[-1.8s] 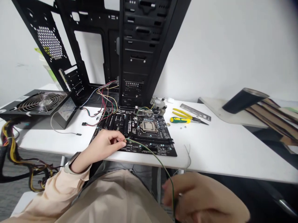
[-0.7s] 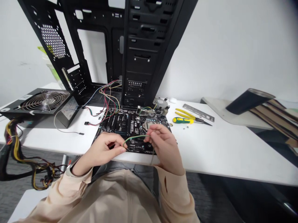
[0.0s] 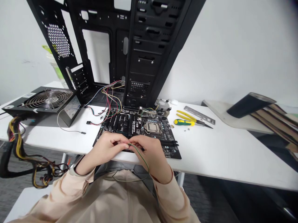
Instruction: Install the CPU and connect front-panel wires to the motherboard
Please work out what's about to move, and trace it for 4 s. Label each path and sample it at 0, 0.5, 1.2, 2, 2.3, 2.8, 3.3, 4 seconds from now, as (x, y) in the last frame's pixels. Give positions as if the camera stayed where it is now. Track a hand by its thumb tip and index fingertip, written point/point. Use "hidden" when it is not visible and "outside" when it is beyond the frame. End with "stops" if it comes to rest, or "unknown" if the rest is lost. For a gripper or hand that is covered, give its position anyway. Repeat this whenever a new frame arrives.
green and yellow wire: (148, 172) (141, 182) (143, 186) (134, 185) (131, 185) (144, 170) (143, 148) (157, 146)
left hand: (128, 144)/(131, 147) (130, 147)/(132, 150) (135, 150)/(134, 150) (134, 148)/(133, 150) (133, 145)/(134, 149) (133, 145)/(130, 149) (132, 159)/(128, 157) (142, 155)/(138, 155)
right hand: (131, 144)/(127, 146) (139, 144)/(133, 147) (139, 147)/(139, 147) (135, 146)/(134, 147) (135, 147)/(134, 149) (140, 146)/(137, 147) (144, 147)/(137, 143) (136, 163)/(134, 167)

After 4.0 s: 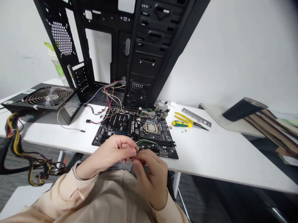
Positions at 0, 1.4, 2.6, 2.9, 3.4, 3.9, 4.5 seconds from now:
green and yellow wire: (156, 146) (148, 133) (147, 136) (147, 136) (148, 140) (151, 144) (160, 152)
left hand: (141, 154)/(137, 154) (131, 144)/(134, 149) (129, 144)/(128, 148) (128, 145)/(128, 150) (129, 145)/(130, 150) (127, 146)/(128, 151) (132, 146)/(130, 149)
right hand: (136, 161)/(133, 165) (139, 149)/(135, 148) (134, 145)/(132, 148) (135, 145)/(132, 149) (136, 149)/(131, 152) (135, 149)/(131, 153) (194, 140)/(192, 133)

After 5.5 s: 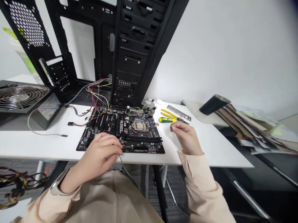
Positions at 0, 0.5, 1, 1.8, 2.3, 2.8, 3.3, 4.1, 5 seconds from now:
green and yellow wire: (129, 175) (124, 177) (121, 175) (117, 172) (117, 172) (117, 172) (117, 172) (126, 168) (132, 168)
small silver screw: (171, 129) (161, 135) hidden hidden hidden hidden hidden hidden hidden
left hand: (116, 150)/(122, 156) (116, 153)/(121, 157) (116, 151)/(121, 145) (115, 152)/(117, 153) (115, 152)/(117, 153) (115, 152)/(117, 153) (115, 152)/(117, 153) (112, 147)/(120, 141) (121, 147)/(122, 148)
right hand: (171, 127)/(169, 129) (161, 136)/(161, 138) (129, 144)/(127, 147) (123, 147)/(122, 150) (124, 145)/(124, 151) (124, 147)/(121, 150) (124, 147)/(123, 153) (131, 153)/(128, 146) (152, 150)/(147, 156)

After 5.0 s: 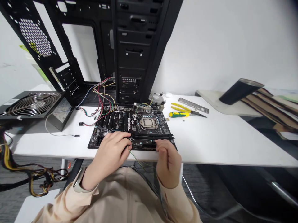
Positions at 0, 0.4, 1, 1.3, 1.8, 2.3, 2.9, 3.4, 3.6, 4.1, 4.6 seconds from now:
green and yellow wire: (142, 166) (145, 167) (147, 166) (150, 162) stops
white wire with black connector: (46, 123) (46, 123) (46, 123) (46, 123) (46, 123) (46, 123) (46, 123) (59, 131) (57, 131) (60, 127) (59, 126)
left hand: (129, 145)/(130, 146) (129, 145)/(130, 145) (130, 147)/(130, 137) (129, 146)/(130, 137) (130, 152)/(128, 134) (73, 135)/(48, 111) (22, 148)/outside (58, 141)/(64, 142) (54, 141)/(57, 143) (79, 139)/(79, 129) (81, 129)/(80, 129)
right hand: (162, 148)/(157, 153) (203, 143)/(191, 145) (194, 142)/(183, 146) (188, 141)/(181, 144) (184, 140)/(179, 144) (175, 138)/(175, 147) (169, 137)/(171, 144) (171, 136)/(172, 144) stops

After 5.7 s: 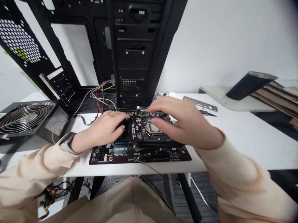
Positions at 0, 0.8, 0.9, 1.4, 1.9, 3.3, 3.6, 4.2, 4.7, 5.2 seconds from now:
silver coin cell battery: (175, 122) (175, 122) (175, 122) (175, 122) (175, 122) (175, 122) (175, 122) (176, 122) (177, 116) (125, 121)
left hand: (122, 125)/(131, 118) (121, 130)/(127, 122) (122, 130)/(128, 121) (122, 131)/(128, 121) (123, 131)/(127, 121) (123, 130)/(127, 121) (117, 125)/(124, 116) (118, 128)/(125, 117) (121, 129)/(126, 118) (122, 128)/(124, 120)
right hand: (153, 118)/(147, 116) (153, 105)/(151, 109) (142, 123)/(147, 130) (135, 140)/(141, 146) (136, 146)/(139, 150) (187, 150)/(185, 137) (186, 139)/(188, 133) (179, 122)/(175, 122) (177, 119)/(177, 122) (127, 124)/(123, 123)

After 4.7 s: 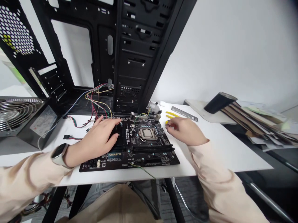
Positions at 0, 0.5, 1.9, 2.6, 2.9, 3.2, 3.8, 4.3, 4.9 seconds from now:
silver coin cell battery: (167, 123) (120, 126) (120, 130) (117, 134) (118, 134) (117, 135) (116, 135) hidden hidden
left hand: (116, 133)/(120, 122) (117, 132)/(119, 124) (120, 132)/(123, 129) (116, 134)/(119, 132) (117, 134)/(120, 132) (117, 135)/(119, 133) (115, 135)/(118, 134) stops
right hand: (167, 127)/(167, 129) (123, 129)/(119, 128) (124, 132)/(121, 132) (131, 135)/(121, 132) (128, 137)/(120, 136) (125, 138)/(118, 137) (122, 140)/(118, 138) stops

